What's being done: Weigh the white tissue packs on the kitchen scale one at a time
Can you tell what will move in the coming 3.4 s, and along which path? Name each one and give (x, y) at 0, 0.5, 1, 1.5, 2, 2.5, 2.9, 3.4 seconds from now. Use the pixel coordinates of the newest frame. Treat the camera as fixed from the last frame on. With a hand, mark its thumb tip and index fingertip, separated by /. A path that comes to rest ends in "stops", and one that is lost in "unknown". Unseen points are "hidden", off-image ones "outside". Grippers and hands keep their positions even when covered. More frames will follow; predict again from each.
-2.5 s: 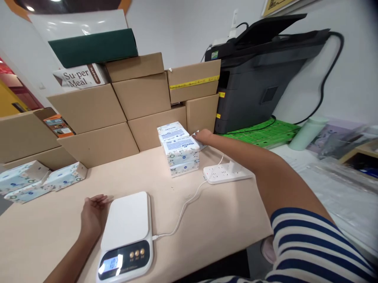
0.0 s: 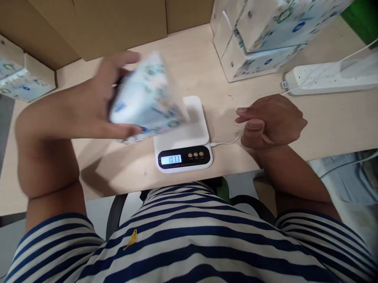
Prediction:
white floral tissue pack: (148, 101) (180, 112) stops
left hand: (133, 136)/(142, 57) (124, 95)/(125, 69) (129, 120)/(142, 94) (162, 131)/(147, 105) (153, 120)/(144, 97) (150, 114)/(141, 96) (150, 122)/(142, 97) (154, 144)/(146, 93)
right hand: (242, 125)/(224, 113) (242, 113)/(227, 102) (285, 69)/(258, 31) (235, 133)/(230, 66) (231, 134)/(227, 68) (224, 140)/(223, 79) stops

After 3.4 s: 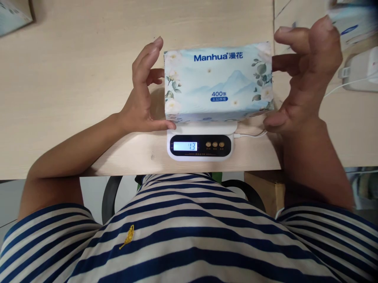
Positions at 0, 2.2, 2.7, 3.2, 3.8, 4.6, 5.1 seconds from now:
white floral tissue pack: (219, 83) outside outside outside stops

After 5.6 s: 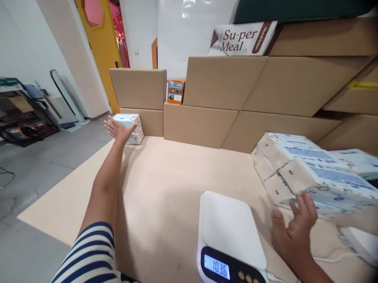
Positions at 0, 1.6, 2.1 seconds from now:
white floral tissue pack: (128, 121) (137, 117) (217, 144)
left hand: (137, 125)/(110, 119) (134, 112)/(126, 114) (191, 131)/(214, 142)
right hand: (262, 212)/(295, 194) (268, 209)/(295, 196) (288, 211)/(266, 187)

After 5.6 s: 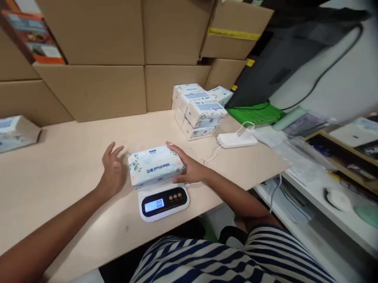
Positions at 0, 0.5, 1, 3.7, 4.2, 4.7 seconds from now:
white floral tissue pack: (155, 166) (179, 160) (271, 102) hidden hidden (227, 124)
white floral tissue pack: (18, 133) (18, 133) (18, 133) (11, 146) (21, 161) (32, 178)
right hand: (172, 182)/(162, 145) (180, 185)/(177, 146) (261, 105)/(268, 86) unknown

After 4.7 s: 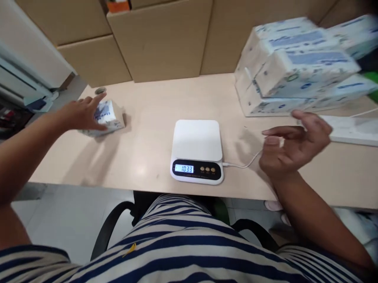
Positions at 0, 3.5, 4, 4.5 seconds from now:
white floral tissue pack: (105, 118) (206, 130) (200, 136) (191, 144)
left hand: (112, 128)/(105, 94) (167, 143)/(178, 121) (167, 147)/(177, 123) (166, 154)/(172, 132)

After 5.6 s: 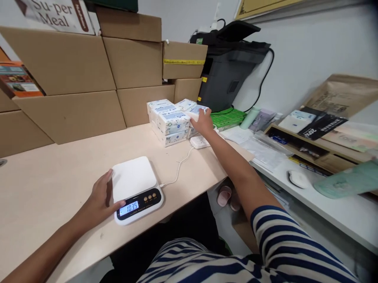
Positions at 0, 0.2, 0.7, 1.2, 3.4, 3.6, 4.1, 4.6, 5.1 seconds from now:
white floral tissue pack: (200, 114) (201, 114) (194, 123) (194, 123) (194, 123) (194, 123) (194, 123) (194, 123) hidden
white floral tissue pack: (174, 121) (174, 121) (174, 121) hidden (181, 128) (177, 125) (131, 171) (138, 166) (138, 166)
left hand: (121, 197)/(111, 171) (122, 199)/(113, 171) (129, 204)/(118, 174) (129, 214)/(125, 176) (125, 216)/(119, 175) (125, 216)/(119, 174) (117, 210)/(110, 170) (110, 215)/(101, 172) (106, 206)/(103, 170)
right hand: (191, 119)/(198, 110) (190, 123)/(190, 113) (172, 145)/(168, 142) (161, 166)/(160, 163) (165, 131)/(174, 119) (175, 141)/(172, 113) (116, 191)/(116, 164) (141, 159)/(131, 136) (162, 159)/(151, 142)

